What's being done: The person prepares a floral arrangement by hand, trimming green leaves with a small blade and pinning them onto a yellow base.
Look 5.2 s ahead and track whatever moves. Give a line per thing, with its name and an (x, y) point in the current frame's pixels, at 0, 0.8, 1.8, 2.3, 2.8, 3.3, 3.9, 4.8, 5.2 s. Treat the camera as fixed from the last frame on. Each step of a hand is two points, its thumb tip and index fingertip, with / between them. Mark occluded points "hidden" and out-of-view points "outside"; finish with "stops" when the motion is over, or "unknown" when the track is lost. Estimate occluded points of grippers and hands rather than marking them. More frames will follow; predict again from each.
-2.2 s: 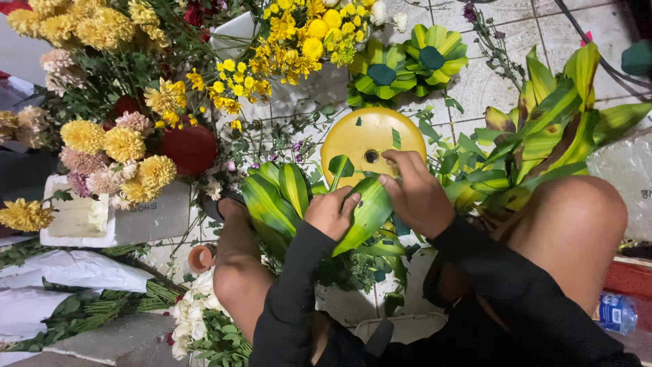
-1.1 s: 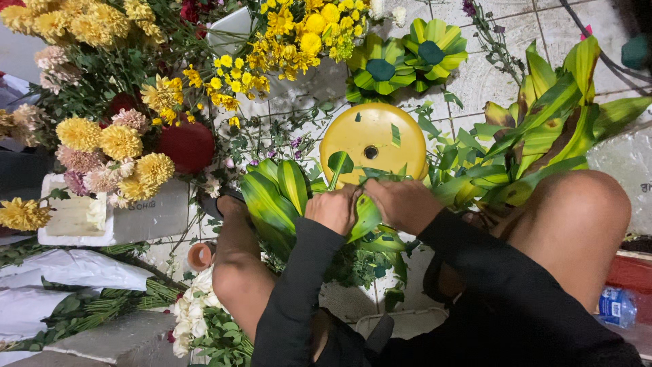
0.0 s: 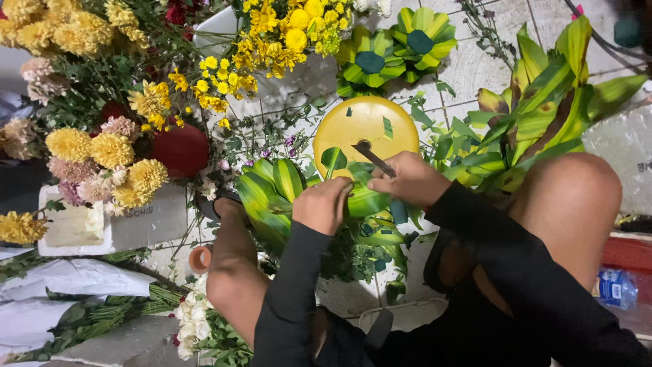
small knife with red handle: (376, 160) (383, 160) (378, 162) (380, 160) (372, 157) (358, 184) (350, 185) (356, 182) (356, 182)
green leaf with yellow stripe: (365, 199) (355, 209) (339, 215) (351, 199) (349, 202) (361, 209) (355, 205) (354, 198) (353, 198)
left hand: (348, 189)/(348, 188) (340, 202)/(340, 194) (336, 183)/(335, 173) (353, 188)/(349, 187) (342, 184)/(338, 198) (352, 199)/(347, 202) (345, 192)/(341, 198) (347, 190)/(338, 191) (344, 192)/(338, 192)
right hand: (370, 186)/(375, 191) (373, 193)/(350, 176) (362, 184)/(362, 184) (363, 177)/(368, 174) (362, 177)/(364, 181) (359, 189)/(356, 176) (361, 192)/(364, 188) (369, 199)/(371, 204) (367, 195)/(372, 204)

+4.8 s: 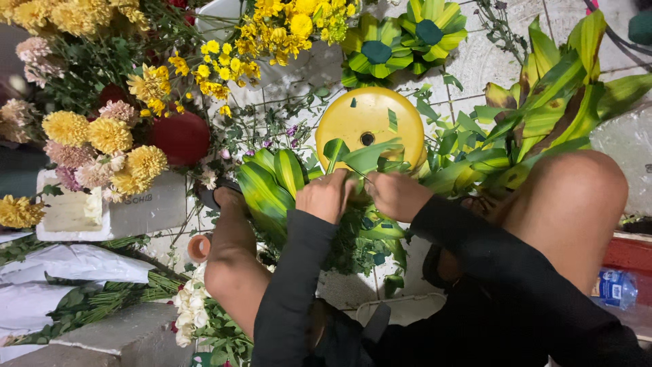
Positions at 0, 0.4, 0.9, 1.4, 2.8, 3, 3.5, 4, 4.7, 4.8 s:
small knife with red handle: (360, 174) (360, 175) (361, 178) (377, 165) (379, 155) (391, 140) (365, 182) (366, 178) (362, 150) (366, 142)
green leaf with yellow stripe: (358, 191) (357, 191) (355, 194) (350, 169) (351, 180) (353, 174) (313, 151) (278, 130) (357, 178) (360, 179)
left hand: (351, 183)/(342, 184) (347, 185)/(341, 185) (348, 187)/(346, 186) (342, 184)/(338, 179) (333, 184)/(341, 181) (334, 177)/(326, 161) (343, 162)/(350, 197) (298, 157)/(322, 182) (345, 195)/(341, 182) (345, 182)/(343, 172)
right hand: (373, 192)/(374, 197) (370, 188)/(376, 197) (367, 195)/(374, 207) (374, 181)/(360, 142) (364, 174)/(375, 190) (369, 154)/(375, 169) (355, 166)/(349, 167) (350, 176)/(338, 170) (355, 166)/(356, 163) (356, 163)/(358, 161)

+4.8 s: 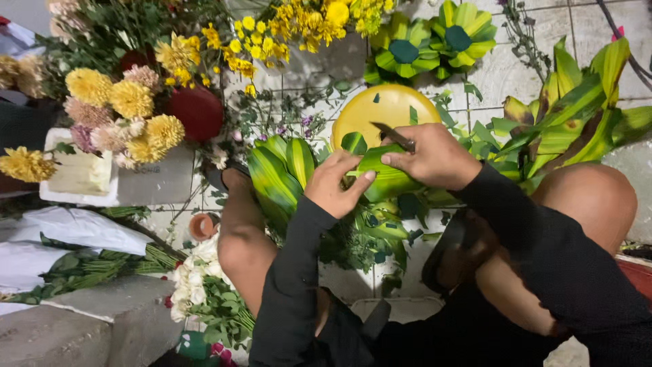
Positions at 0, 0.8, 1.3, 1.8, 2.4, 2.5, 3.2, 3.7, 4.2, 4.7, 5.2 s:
small knife with red handle: (395, 137) (387, 154) hidden hidden hidden hidden hidden (385, 144) (352, 164) (366, 157) (380, 149)
green leaf with yellow stripe: (384, 173) (375, 180) (371, 181) (369, 179) (358, 173) (335, 151) (350, 153) (366, 170) (359, 177) (359, 162) (312, 165)
left hand: (370, 174)/(367, 164) (365, 165)/(367, 161) (361, 168)/(362, 165) (356, 174)/(358, 176) (339, 167)/(340, 157) (300, 148)/(299, 137) (326, 152)/(321, 147) (360, 168)/(360, 162) (355, 173)/(353, 180) (350, 167)/(354, 163) (299, 163)/(305, 157)
right hand: (382, 156)/(384, 155) (376, 159)/(374, 152) (377, 166)/(371, 155) (382, 164)/(380, 165) (382, 211)/(387, 212) (382, 221)/(387, 219) (370, 175)/(354, 160) (375, 163)/(379, 163) (369, 174)/(370, 169) (367, 169)/(373, 180) (367, 192)/(363, 204)

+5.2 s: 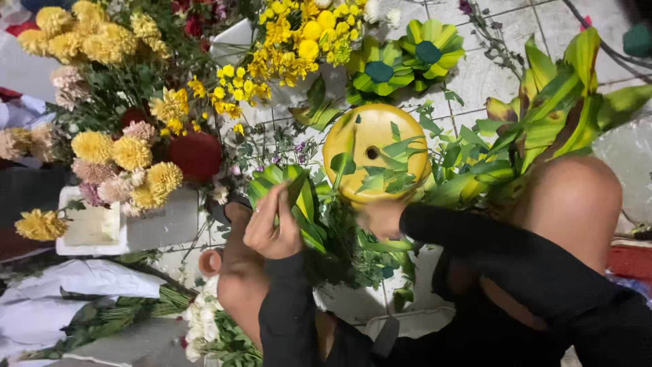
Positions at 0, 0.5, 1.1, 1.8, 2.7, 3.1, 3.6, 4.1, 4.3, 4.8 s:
small knife with red handle: (361, 166) (374, 156) (367, 169) (384, 148) (370, 149) (364, 150) (340, 183) (350, 182) (354, 182) (364, 181)
green leaf with yellow stripe: (295, 190) (343, 191) (340, 198) (304, 190) (355, 212) (336, 199) (338, 194) (318, 190) (314, 194) (335, 194)
left hand: (283, 190)/(287, 184) (335, 214)/(297, 163) (340, 192)/(339, 193) (300, 186)/(307, 184) (357, 204)/(364, 204) (333, 189)/(336, 183) (341, 190)/(341, 192) (305, 205)/(313, 187) (307, 192)/(309, 189) (318, 197)/(334, 188)
right hand: (362, 207)/(360, 219) (358, 175)/(355, 182) (355, 185)/(352, 182) (366, 144)/(356, 151) (362, 185)/(360, 184) (357, 154)/(358, 164) (356, 188)/(358, 182) (359, 189)/(357, 185) (361, 185)/(359, 186) (353, 185)/(348, 183)

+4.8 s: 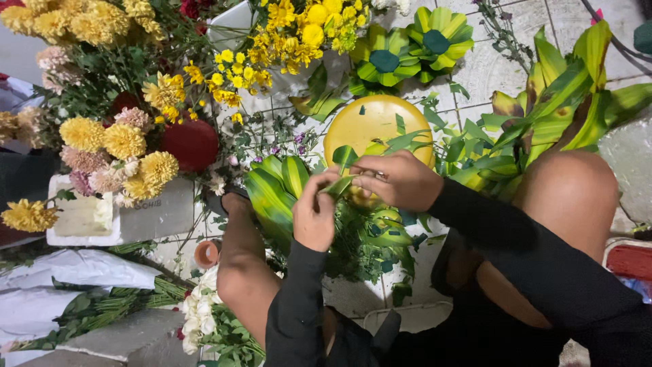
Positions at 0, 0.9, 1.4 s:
small knife with red handle: (369, 173) (353, 175) (356, 176)
left hand: (322, 191)/(337, 180) (341, 185)/(340, 179) (351, 185)/(351, 180)
right hand: (357, 178)/(352, 176) (370, 184)/(374, 185) (369, 185)/(371, 191)

